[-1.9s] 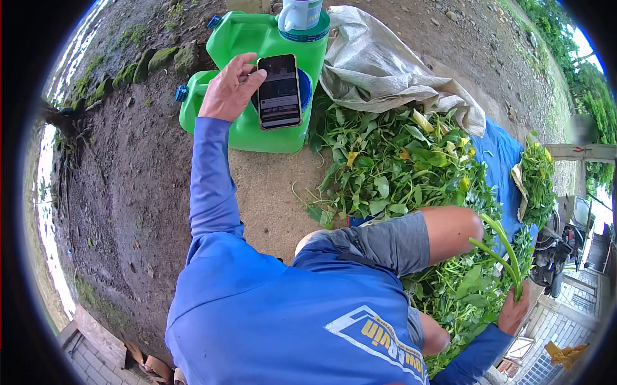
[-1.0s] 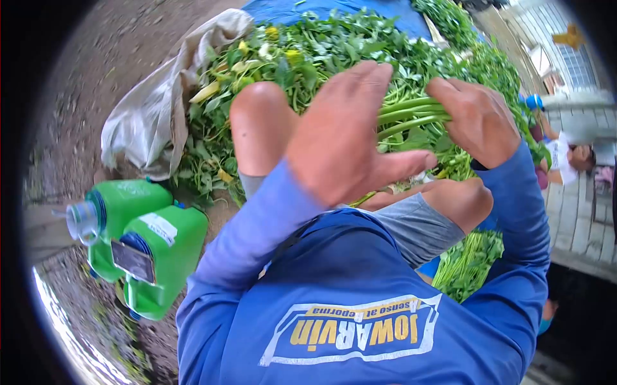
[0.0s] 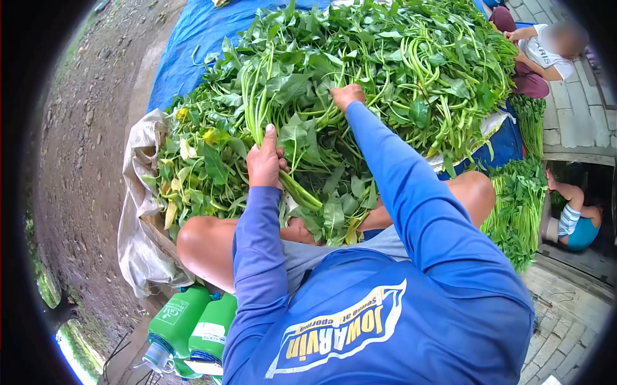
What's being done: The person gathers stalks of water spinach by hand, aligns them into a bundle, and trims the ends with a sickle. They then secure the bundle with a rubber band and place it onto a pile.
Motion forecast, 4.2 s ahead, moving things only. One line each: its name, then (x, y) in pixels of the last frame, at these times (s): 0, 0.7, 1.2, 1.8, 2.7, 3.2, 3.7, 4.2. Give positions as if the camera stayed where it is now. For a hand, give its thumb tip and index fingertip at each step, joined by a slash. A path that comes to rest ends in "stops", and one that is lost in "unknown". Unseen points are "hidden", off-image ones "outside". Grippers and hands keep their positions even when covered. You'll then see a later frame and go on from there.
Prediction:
bundle of water spinach stalks: (258, 120) (270, 118) (290, 133) (278, 132) (285, 136) (273, 135) (226, 131) (223, 111)
water spinach stalk: (341, 77) (346, 59) (347, 133) hidden hidden hidden hidden hidden
water spinach stalk: hidden hidden hidden (374, 113) (306, 157) hidden hidden hidden
left hand: (269, 125)/(276, 143) (282, 124)/(290, 141) (315, 139)/(310, 145) (302, 145)/(297, 150) (296, 144)/(303, 155) (289, 141)/(294, 154) (247, 129)/(249, 143) (249, 117)/(250, 134)
right hand: (332, 89)/(337, 95) (369, 123)/(375, 118) (317, 172)/(320, 171) (374, 138)/(374, 141) (333, 184)/(332, 175) (336, 199)/(335, 194) (361, 138)/(359, 141) (331, 100)/(370, 99)

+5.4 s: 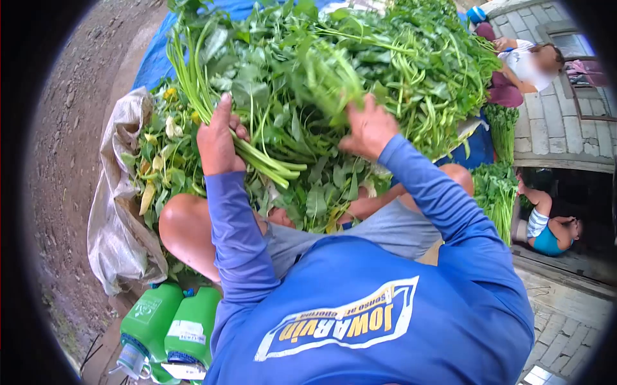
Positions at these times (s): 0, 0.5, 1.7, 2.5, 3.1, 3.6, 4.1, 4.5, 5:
bundle of water spinach stalks: (199, 96) (210, 86) (266, 95) (282, 101) (285, 122) (281, 115) (230, 102) (250, 106) (265, 105)
loose handful of water spinach: (330, 82) (327, 126) stops
water spinach stalk: hidden (352, 72) (408, 67) (393, 78) (307, 149) hidden hidden hidden hidden
water spinach stalk: hidden hidden hidden hidden hidden hidden hidden (329, 87) (361, 61)
left hand: (226, 95)/(227, 114) (234, 94)/(235, 112) (289, 108)/(283, 119) (304, 116)/(295, 128) (295, 131)/(302, 146) (305, 120)/(298, 128) (261, 104)/(253, 114) (277, 115)/(268, 126) (292, 113)/(284, 122)
right hand: (345, 140)/(350, 102) (367, 73)/(365, 74) (436, 101)/(429, 103) (400, 131)/(403, 112) (324, 176)/(316, 162) (342, 190)/(342, 187) (328, 187)/(333, 197) (331, 113)/(334, 114) (381, 123)/(376, 98)

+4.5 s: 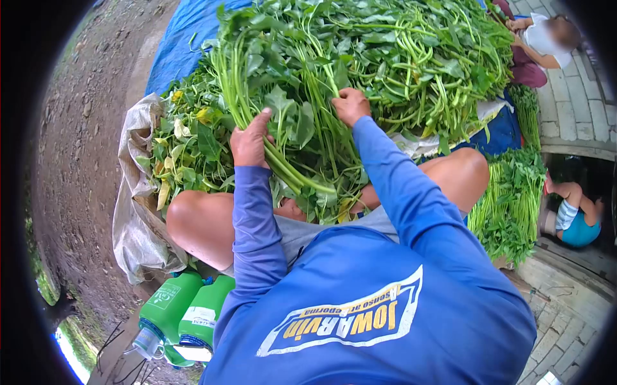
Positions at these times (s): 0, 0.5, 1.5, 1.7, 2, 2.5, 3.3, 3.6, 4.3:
bundle of water spinach stalks: (239, 104) (255, 101) (274, 101) (275, 104) (290, 102) (291, 105) (290, 103) (256, 91) (218, 101)
water spinach stalk: (329, 73) (340, 43) (302, 59) (344, 32) (301, 80) hidden hidden hidden hidden
left hand: (266, 110)/(260, 121) (282, 105)/(277, 115) (303, 110)/(295, 119) (304, 113)/(297, 120) (310, 108)/(314, 117) (314, 118)/(314, 126) (313, 118)/(311, 123) (284, 103)/(282, 110) (243, 101)/(241, 108)
right hand: (333, 101)/(338, 101) (369, 108)/(364, 80) (342, 108)/(338, 104) (370, 95)/(370, 85) (323, 125)/(321, 121) (319, 138)/(319, 137) (320, 152)/(315, 143) (349, 221)/(340, 214) (347, 200)/(343, 204)

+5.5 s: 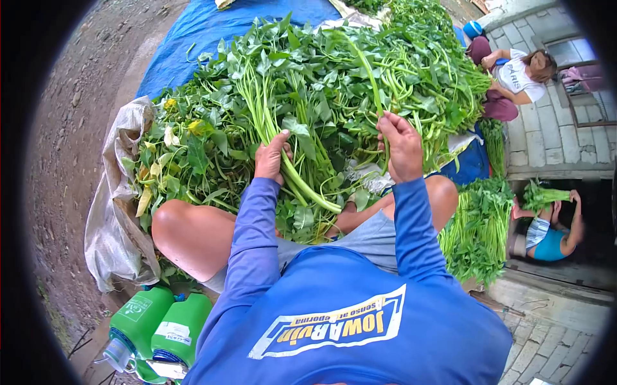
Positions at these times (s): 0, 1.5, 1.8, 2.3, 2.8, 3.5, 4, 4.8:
bundle of water spinach stalks: (266, 123) (250, 135) (259, 132) (260, 129) (253, 141) (249, 131) (267, 134) (254, 148)
water spinach stalk: (371, 79) (338, 104) (369, 85) (310, 84) hidden hidden hidden hidden
water spinach stalk: hidden hidden hidden hidden hidden (327, 87) (336, 40) hidden
left hand: (286, 132)/(283, 138) (265, 138)/(270, 148) (275, 154)/(261, 159) (278, 141)/(268, 153) (275, 153)/(270, 157) (275, 140)/(268, 142) (290, 142)/(286, 151) (276, 159)/(272, 164)
right hand: (383, 119)/(380, 113) (364, 118)/(360, 110) (395, 110)/(388, 106) (321, 125)/(324, 118) (317, 150)/(321, 149) (338, 116)/(338, 113) (345, 57)/(349, 55) (310, 159)/(309, 161)

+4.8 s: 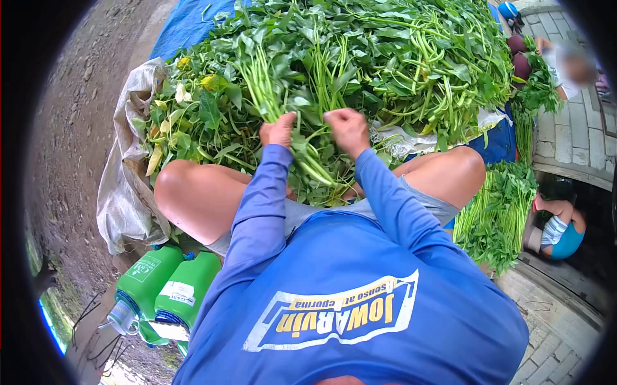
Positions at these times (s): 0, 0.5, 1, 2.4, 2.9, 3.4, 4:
bundle of water spinach stalks: (269, 101) (267, 92) (269, 95) (261, 101) (246, 94) (256, 87) (275, 87)
water spinach stalk: hidden (339, 79) (350, 73) hidden hidden hidden hidden
water spinach stalk: hidden hidden hidden hidden hidden (357, 71) (359, 26)
left hand: (292, 113)/(288, 119) (292, 104)/(290, 116) (295, 106)/(293, 116) (282, 102)/(284, 111) (271, 92)/(269, 97) (281, 96)/(279, 103) (300, 94)/(299, 102)
right hand: (329, 115)/(328, 117) (340, 107)/(341, 105) (352, 93)/(348, 91) (334, 105)/(334, 102) (334, 193)/(329, 178) (352, 100)/(356, 100) (379, 75)/(384, 63)

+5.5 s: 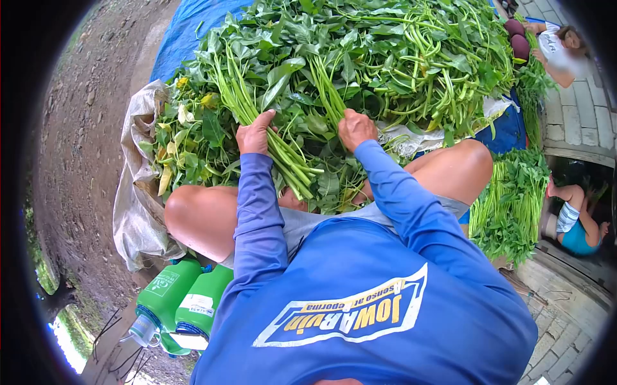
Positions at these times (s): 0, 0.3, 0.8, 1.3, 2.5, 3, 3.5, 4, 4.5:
bundle of water spinach stalks: (244, 106) (251, 103) (277, 106) (258, 107) (276, 109) (250, 107) (272, 102) (278, 107) (280, 113)
water spinach stalk: (334, 98) (367, 59) (285, 90) hidden hidden hidden hidden hidden hidden
water spinach stalk: hidden hidden hidden (329, 95) (288, 90) hidden hidden hidden hidden
water spinach stalk: hidden hidden hidden hidden hidden (337, 94) (374, 63) (294, 84) hidden
left hand: (271, 109)/(268, 116) (279, 107)/(276, 116) (294, 108)/(303, 117) (282, 117)/(280, 121) (298, 116)/(298, 114) (277, 113)/(276, 114) (296, 114)/(295, 114) (300, 114)/(306, 119) (306, 128)/(305, 129)
right hand: (341, 121)/(349, 119) (387, 76)/(377, 74) (304, 114)/(306, 116) (332, 114)/(339, 114) (294, 101)/(294, 98) (347, 107)/(348, 107) (375, 69)/(373, 69) (306, 99)/(307, 101) (307, 112)/(309, 107)

